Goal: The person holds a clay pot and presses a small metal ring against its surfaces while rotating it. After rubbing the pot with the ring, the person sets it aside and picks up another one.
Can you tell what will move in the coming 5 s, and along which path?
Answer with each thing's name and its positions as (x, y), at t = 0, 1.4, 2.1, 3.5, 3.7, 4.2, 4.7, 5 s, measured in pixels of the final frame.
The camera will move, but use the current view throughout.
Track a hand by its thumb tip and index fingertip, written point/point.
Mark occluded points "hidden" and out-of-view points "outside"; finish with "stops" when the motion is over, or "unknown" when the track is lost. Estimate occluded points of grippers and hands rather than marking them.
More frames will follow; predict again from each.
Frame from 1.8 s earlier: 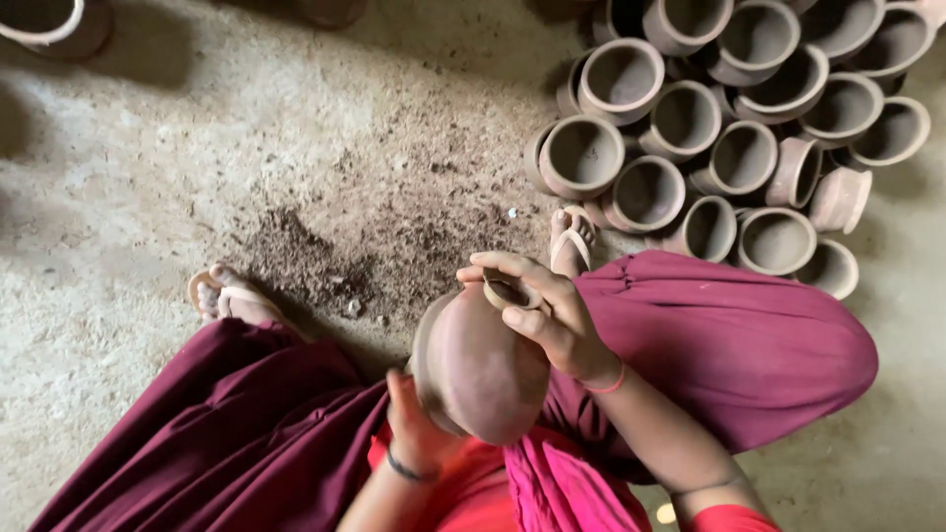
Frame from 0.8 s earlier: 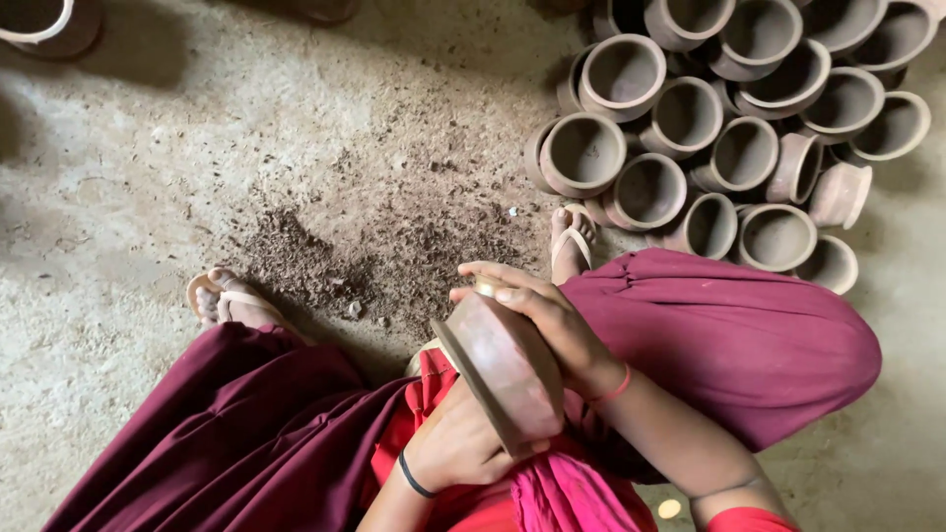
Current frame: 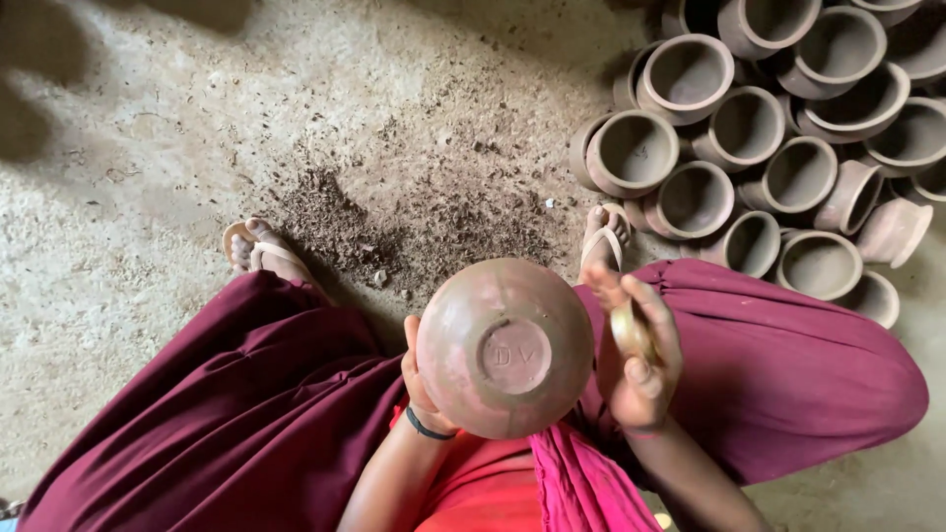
brown clay pot: (506, 347) (493, 331) (534, 329) (487, 319) (494, 323) (543, 345) (528, 330) (487, 321)
small metal ring: (633, 331) (566, 403) (589, 253) (509, 337) (526, 373) (535, 264) (568, 257) (506, 351)
left hand: (406, 326)/(472, 302) (398, 313)/(475, 291) (538, 387)/(523, 386) (467, 310)/(505, 295) (445, 297)/(484, 281) (553, 403)/(541, 396) (519, 342)/(542, 332) (448, 292)/(489, 283)
right hand: (631, 363)/(632, 281) (548, 412)/(564, 354) (592, 269)/(560, 239) (504, 333)/(512, 278) (519, 359)/(532, 326) (576, 282)/(558, 248) (558, 276)/(549, 233) (495, 344)/(509, 299)

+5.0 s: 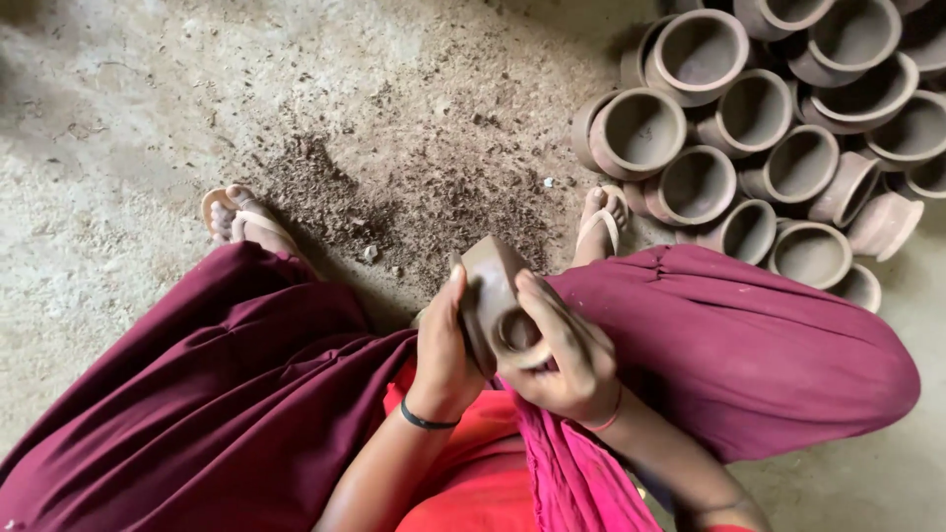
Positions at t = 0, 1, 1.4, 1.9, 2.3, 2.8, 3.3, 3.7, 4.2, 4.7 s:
brown clay pot: (500, 303) (497, 298) (500, 300) (540, 339) (541, 319) (534, 359) (535, 376) (535, 374) (540, 377) (545, 374)
small metal ring: (525, 335) (536, 377) (529, 424) (551, 244) (613, 256) (534, 359) (566, 350) (548, 365) (587, 344) (578, 351)
left hand: (462, 271)/(504, 264) (431, 250)/(478, 245) (440, 284)/(502, 270) (537, 398)/(505, 386) (511, 334)/(509, 353) (457, 348)/(540, 335) (461, 349)/(551, 373) (460, 346)/(557, 364) (467, 351)/(552, 379) (458, 363)/(545, 379)
right hand: (512, 328)/(532, 282) (518, 368)/(537, 346) (516, 400)/(513, 375) (576, 243)/(542, 246) (607, 260)/(603, 218) (507, 404)/(511, 314) (562, 387)/(537, 315) (543, 394)/(526, 314) (573, 377)/(557, 310) (573, 387)/(549, 313)

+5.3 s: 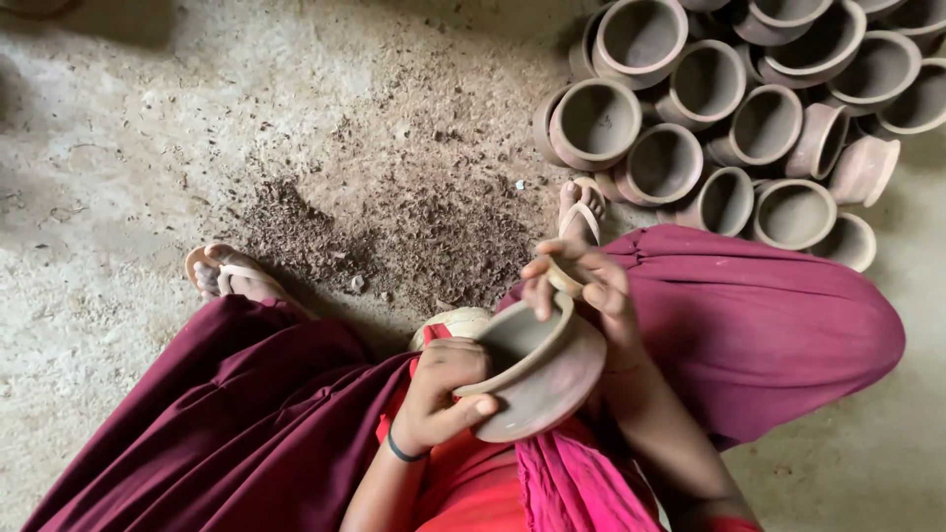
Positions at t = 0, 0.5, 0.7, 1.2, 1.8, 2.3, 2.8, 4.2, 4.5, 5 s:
brown clay pot: (535, 366) (512, 362) (513, 376) (533, 382) (523, 359) (513, 364) (517, 360) (530, 362) (527, 367) (536, 368)
small metal ring: (566, 276) (515, 367) (556, 345) (585, 300) (534, 268) (508, 358) (546, 320) (525, 352) (520, 363) (588, 284)
left hand: (485, 407)/(457, 396) (414, 412)/(521, 356) (398, 422)/(489, 393) (411, 384)/(463, 400) (466, 381)/(443, 383) (421, 379)/(501, 371) (404, 381)/(493, 383) (499, 382)/(492, 383) (510, 393)/(503, 390) (501, 399)/(470, 405)
right hand: (600, 285)/(543, 250) (505, 399)/(486, 327) (550, 401)/(518, 315) (606, 324)/(558, 272) (562, 268)/(514, 256) (499, 389)/(496, 307) (524, 361)/(514, 281) (521, 394)/(509, 297) (524, 403)/(496, 324) (595, 328)/(562, 263)

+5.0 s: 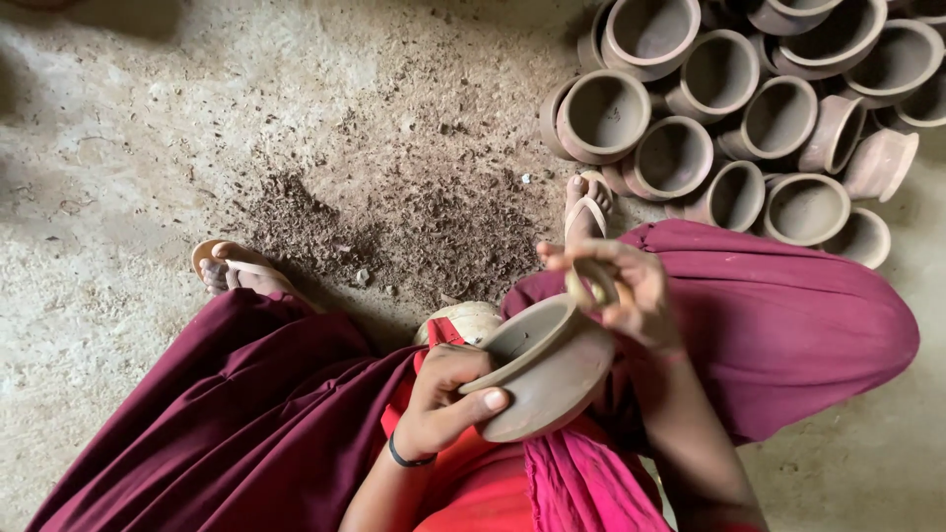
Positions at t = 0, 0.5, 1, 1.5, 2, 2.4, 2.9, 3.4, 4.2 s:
brown clay pot: (538, 369) (547, 330) (496, 311) (486, 310) (457, 289) (463, 301) (445, 285) (475, 304) (460, 291)
small metal ring: (591, 285) (549, 240) (529, 308) (550, 281) (562, 298) (516, 280) (552, 320) (443, 345) (541, 278)
left hand: (501, 400)/(471, 405) (513, 341)/(483, 283) (474, 329)/(447, 262) (459, 334)/(430, 261) (427, 323)/(377, 257) (435, 334)/(388, 264) (418, 318)/(367, 268) (484, 328)/(436, 268) (435, 314)/(407, 255)
right hand: (597, 329)/(565, 263) (598, 239)/(535, 228) (548, 332)/(536, 237) (538, 327)/(534, 253) (550, 317)/(570, 254) (496, 328)/(500, 240) (540, 332)/(554, 281) (435, 371)/(443, 292) (521, 315)/(538, 240)

